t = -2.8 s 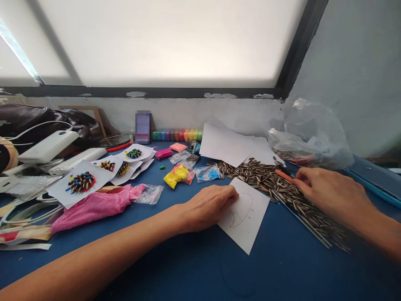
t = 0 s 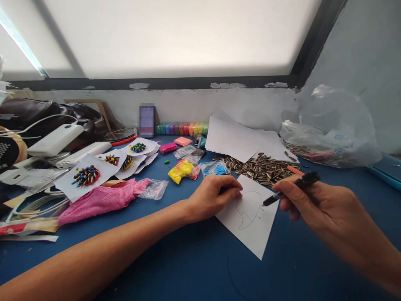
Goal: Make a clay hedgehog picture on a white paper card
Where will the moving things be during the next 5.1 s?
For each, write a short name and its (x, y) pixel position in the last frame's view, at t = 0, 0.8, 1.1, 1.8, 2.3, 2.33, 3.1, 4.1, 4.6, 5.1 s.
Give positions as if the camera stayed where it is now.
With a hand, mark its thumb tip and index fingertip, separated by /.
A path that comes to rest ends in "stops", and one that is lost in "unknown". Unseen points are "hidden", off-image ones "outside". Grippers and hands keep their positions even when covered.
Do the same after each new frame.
black pen: (291, 188) (292, 203) (285, 204) (282, 203) (281, 204) (281, 204) (301, 185) (302, 191) stops
left hand: (239, 192)/(244, 193) (241, 191)/(244, 193) (240, 190)/(244, 193) (240, 191)/(244, 193) (241, 192)/(244, 194) (241, 192)/(243, 194) (242, 193)/(244, 195) (253, 187)/(250, 185) (259, 197)/(258, 199) (237, 211)/(251, 197)
right hand: (279, 184)/(278, 203) (252, 209)/(257, 222) (248, 208)/(255, 222) (248, 209)/(253, 222) (247, 209)/(254, 224) (247, 209)/(254, 223) (263, 192)/(274, 210) (259, 203)/(255, 196) (252, 208)/(253, 213) (256, 211)/(254, 218)

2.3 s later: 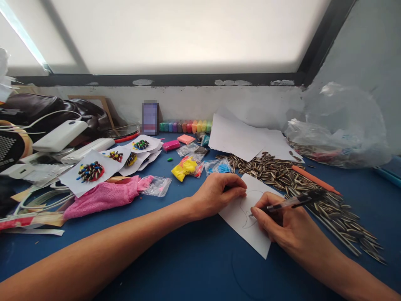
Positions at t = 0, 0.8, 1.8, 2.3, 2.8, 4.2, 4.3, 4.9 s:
black pen: (289, 204) (311, 185) (309, 191) stops
small piece of yellow clay: hidden hidden hidden (256, 206) (257, 211) (250, 217) (250, 217) (254, 220)
left hand: (246, 191)/(248, 193) (247, 192)/(248, 194) (259, 186)/(256, 185) (265, 196)/(263, 198) (242, 210)/(256, 196) (242, 221)/(258, 201) stops
right hand: (252, 208)/(258, 223) (269, 192)/(279, 209) (264, 202)/(261, 196) (257, 207)/(258, 213) (261, 210)/(259, 218) (285, 237)/(252, 222) (285, 238)/(252, 223) (278, 245)/(251, 234)

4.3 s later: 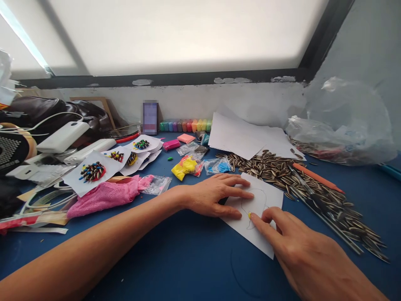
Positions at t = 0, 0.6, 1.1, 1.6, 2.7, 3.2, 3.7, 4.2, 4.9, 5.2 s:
left hand: (242, 220)/(258, 200) (242, 219)/(259, 200) (241, 219)/(257, 200) (242, 219)/(256, 199) (243, 219)/(257, 199) (243, 230)/(258, 204) unknown
right hand: (285, 236)/(252, 221) (278, 243)/(251, 232) (283, 238)/(253, 222) (276, 230)/(252, 217) (285, 242)/(260, 238) (283, 242)/(257, 231) (273, 247)/(251, 240) (281, 235)/(266, 234) (281, 243)/(267, 247) (276, 246)/(255, 237)

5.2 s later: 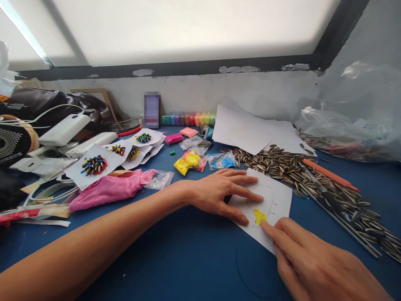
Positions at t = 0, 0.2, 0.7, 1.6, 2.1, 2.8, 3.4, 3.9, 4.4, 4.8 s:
right hand: (286, 247)/(262, 237) (284, 249)/(256, 230) (280, 253)/(251, 233) (265, 206)/(261, 214) (259, 201)/(261, 215) (255, 201)/(258, 215) (266, 208)/(268, 221) (261, 219)/(257, 227) (269, 238)/(254, 230) (275, 240)/(256, 231)

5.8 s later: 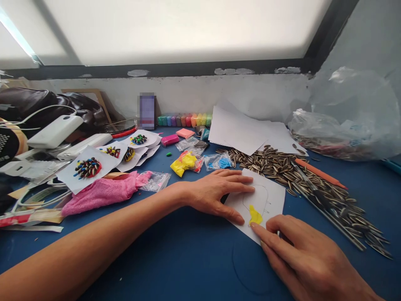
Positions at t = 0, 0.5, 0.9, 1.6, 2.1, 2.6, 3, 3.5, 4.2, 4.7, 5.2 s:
right hand: (269, 240)/(252, 229) (268, 242)/(251, 232) (266, 240)/(249, 225) (269, 245)/(253, 232) (269, 245)/(254, 233) (265, 244)/(247, 228) (268, 240)/(253, 227) (269, 237)/(254, 226) (266, 241)/(247, 226) (273, 239)/(255, 235) (278, 237)/(254, 224)

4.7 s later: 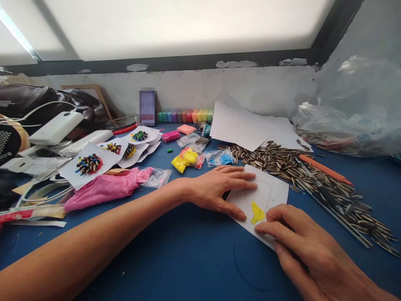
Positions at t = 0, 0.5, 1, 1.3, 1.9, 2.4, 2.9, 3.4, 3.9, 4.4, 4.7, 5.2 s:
white paper card with hedgehog outline: (259, 206) (259, 206) (259, 206) (259, 206) (259, 206) (263, 208) (255, 207) (255, 215) (249, 214) (253, 208) stops
small piece of yellow clay: (258, 212) (257, 213) (257, 212) (257, 212) (238, 212) stops
left hand: (248, 222)/(263, 189) (247, 222)/(263, 188) (247, 222)/(264, 189) (249, 223)/(263, 188) (241, 183)/(241, 179) (244, 195)/(243, 183) (247, 194)/(251, 185) (236, 187)/(243, 184) (233, 187)/(234, 189) (239, 182)/(240, 184) (241, 226)/(261, 190) (238, 233)/(262, 188)
right hand: (277, 237)/(258, 233) (281, 235)/(257, 221) (278, 241)/(251, 223) (275, 238)/(252, 219) (303, 206)/(283, 193) (306, 199)/(287, 178) (299, 201)/(284, 189) (296, 212)/(280, 205) (276, 222)/(258, 213) (270, 210)/(252, 207) (270, 215)/(250, 203) (263, 219)/(246, 204)

